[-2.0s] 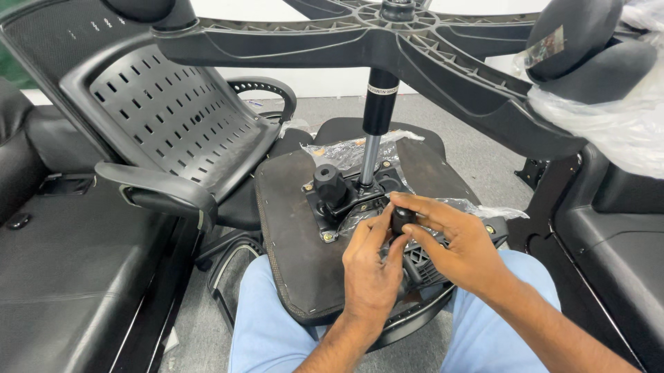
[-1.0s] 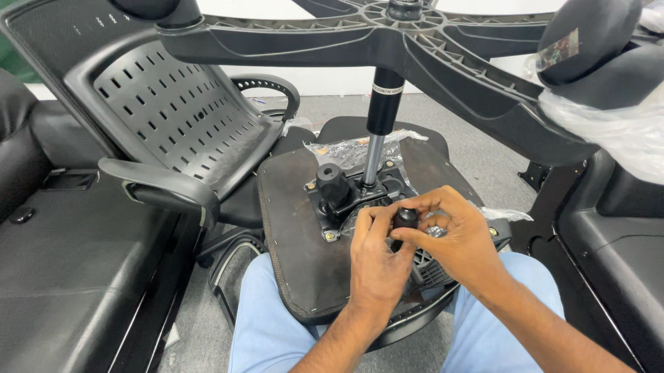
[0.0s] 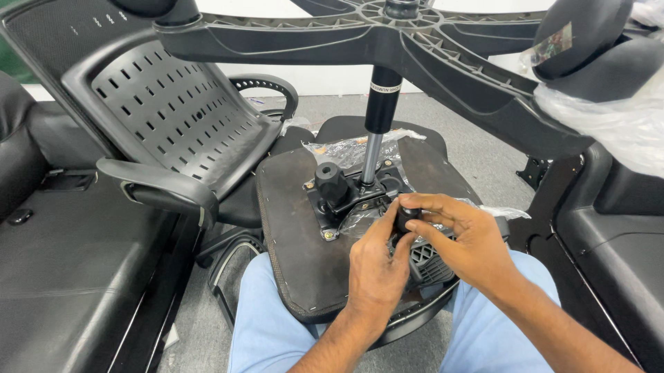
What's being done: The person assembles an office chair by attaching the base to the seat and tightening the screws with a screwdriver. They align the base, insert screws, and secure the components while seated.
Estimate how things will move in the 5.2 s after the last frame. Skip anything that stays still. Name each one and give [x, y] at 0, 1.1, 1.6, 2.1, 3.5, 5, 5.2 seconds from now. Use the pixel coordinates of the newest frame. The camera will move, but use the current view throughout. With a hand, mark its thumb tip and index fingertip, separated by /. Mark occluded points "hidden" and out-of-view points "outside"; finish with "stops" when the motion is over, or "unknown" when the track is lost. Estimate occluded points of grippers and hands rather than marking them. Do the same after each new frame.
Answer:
left hand: [412, 234]/[397, 196] [414, 237]/[402, 202] [412, 232]/[403, 206] [410, 234]/[396, 211] [409, 233]/[398, 202] [409, 233]/[393, 198] [409, 232]/[389, 196]

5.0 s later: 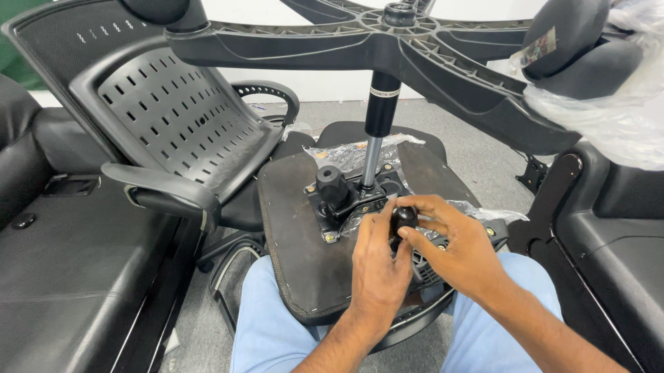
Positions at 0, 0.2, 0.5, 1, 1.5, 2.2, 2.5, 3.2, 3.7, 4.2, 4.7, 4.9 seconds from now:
left hand: [409, 234]/[393, 199] [409, 233]/[388, 198] [412, 232]/[399, 211] [409, 232]/[398, 204] [412, 233]/[403, 209] [407, 235]/[392, 209] [406, 234]/[394, 211] [402, 237]/[394, 195] [405, 237]/[391, 202] [410, 244]/[393, 224] [415, 245]/[404, 206] [412, 240]/[403, 213]
right hand: [403, 234]/[403, 203] [405, 233]/[400, 200] [398, 234]/[411, 209] [410, 230]/[403, 196] [401, 231]/[409, 206] [399, 234]/[398, 204] [397, 235]/[401, 208] [402, 233]/[402, 200] [402, 233]/[393, 200] [391, 237]/[409, 215] [400, 236]/[399, 202] [393, 232]/[404, 202]

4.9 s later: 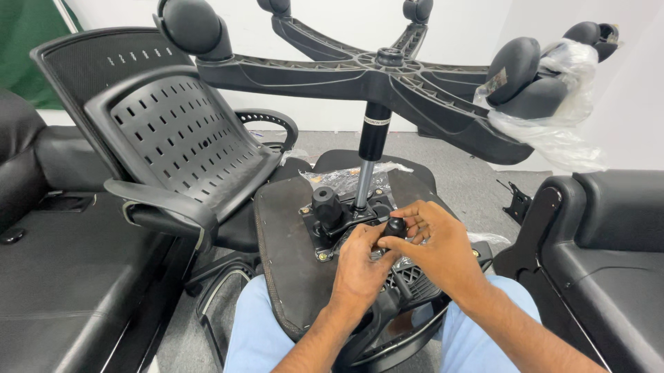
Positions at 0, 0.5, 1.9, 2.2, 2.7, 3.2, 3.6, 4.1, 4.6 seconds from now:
left hand: [401, 250]/[393, 226] [398, 253]/[397, 218] [399, 247]/[387, 218] [395, 239]/[391, 216] [397, 248]/[392, 231] [393, 252]/[386, 249] [393, 244]/[387, 226] [394, 244]/[384, 235] [393, 249]/[385, 248]

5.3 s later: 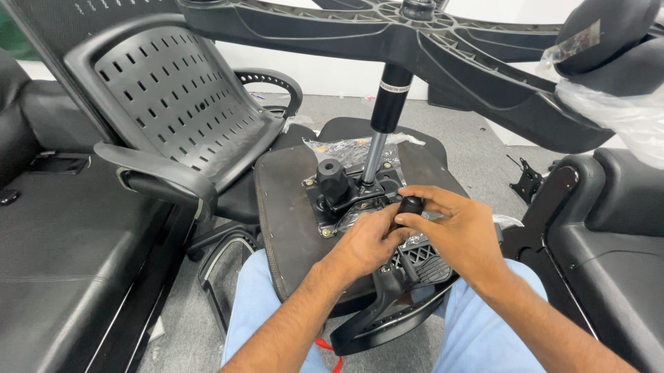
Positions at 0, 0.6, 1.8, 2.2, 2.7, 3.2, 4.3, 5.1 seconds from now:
black-handled screwdriver: [408, 212] [501, 225] hidden hidden hidden hidden hidden [449, 204]
office chair seat with wheeled base: [368, 182] [368, 182] [368, 176] [380, 176] [395, 169] [395, 160] [397, 174] [388, 173]
left hand: [415, 230]/[403, 224] [380, 250]/[372, 250] [386, 228]/[396, 246] [382, 221]/[385, 246] [360, 199]/[349, 220] [348, 178]/[332, 191] [350, 185]/[329, 197] [249, 244]/[251, 245]
right hand: [403, 219]/[401, 191] [475, 169]/[476, 159] [363, 150]/[369, 147] [379, 145]/[386, 142] [396, 139]/[410, 141] [397, 130]/[415, 137] [395, 143]/[414, 145] [395, 143]/[408, 151]

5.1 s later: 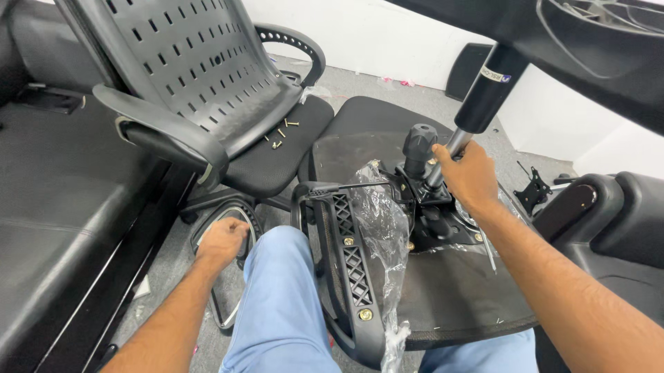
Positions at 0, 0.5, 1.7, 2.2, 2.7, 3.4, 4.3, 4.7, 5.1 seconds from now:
black-handled screwdriver: [482, 230] [484, 207] [480, 195] [510, 199] [528, 196] [552, 214] outside outside [625, 304]
office chair seat with wheeled base: [430, 186] [441, 179] [451, 171] [459, 169] [456, 159] [441, 161] [441, 154] stops
black loop armrest with silver trim: [222, 261] [222, 261] [250, 260] [246, 261] [313, 318] [471, 246] outside outside outside
left hand: [245, 226]/[246, 226] [263, 297]/[262, 292] [266, 333]/[243, 314] [264, 293]/[237, 309] [282, 252]/[270, 274] [442, 206]/[369, 201] outside/[661, 266] outside [513, 220]/[484, 206]
right hand: [436, 149]/[446, 160] [432, 144]/[445, 163] [436, 150]/[437, 158] [455, 142]/[457, 155] [465, 147]/[474, 145] [493, 127]/[476, 151] outside/[642, 193] outside/[650, 222] [632, 235]/[598, 234]

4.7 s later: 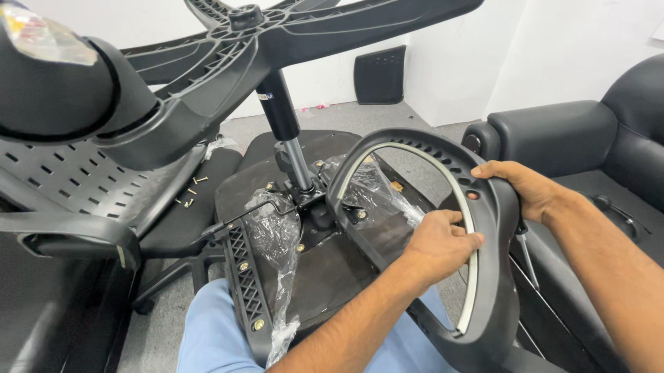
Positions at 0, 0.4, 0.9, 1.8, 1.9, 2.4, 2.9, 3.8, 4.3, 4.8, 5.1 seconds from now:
black-handled screwdriver: [521, 238] [497, 253] [482, 269] hidden hidden hidden hidden [468, 257] [464, 295] [463, 306] [465, 284]
black loop armrest with silver trim: [425, 243] [421, 238] [409, 218] [402, 203] [401, 205] [400, 199] [400, 199] [404, 203] [404, 226] [405, 232] [410, 235]
left hand: [481, 238]/[476, 226] [364, 228]/[344, 223] [383, 200]/[391, 200] [394, 193]/[396, 192] [394, 193]/[397, 192] [295, 225]/[298, 217] [239, 223]/[212, 224] [309, 145]/[303, 159] [306, 153]/[304, 164] [329, 174]/[282, 166] [406, 203]/[408, 183]
right hand: [479, 173]/[469, 183] [476, 194]/[460, 201] [451, 221]/[441, 237] [412, 227]/[428, 210] [411, 230]/[425, 207] [411, 229]/[421, 204] [412, 226]/[424, 202] [416, 215]/[426, 234] [411, 246]/[420, 270] [408, 251]/[416, 249] [396, 245]/[414, 219]

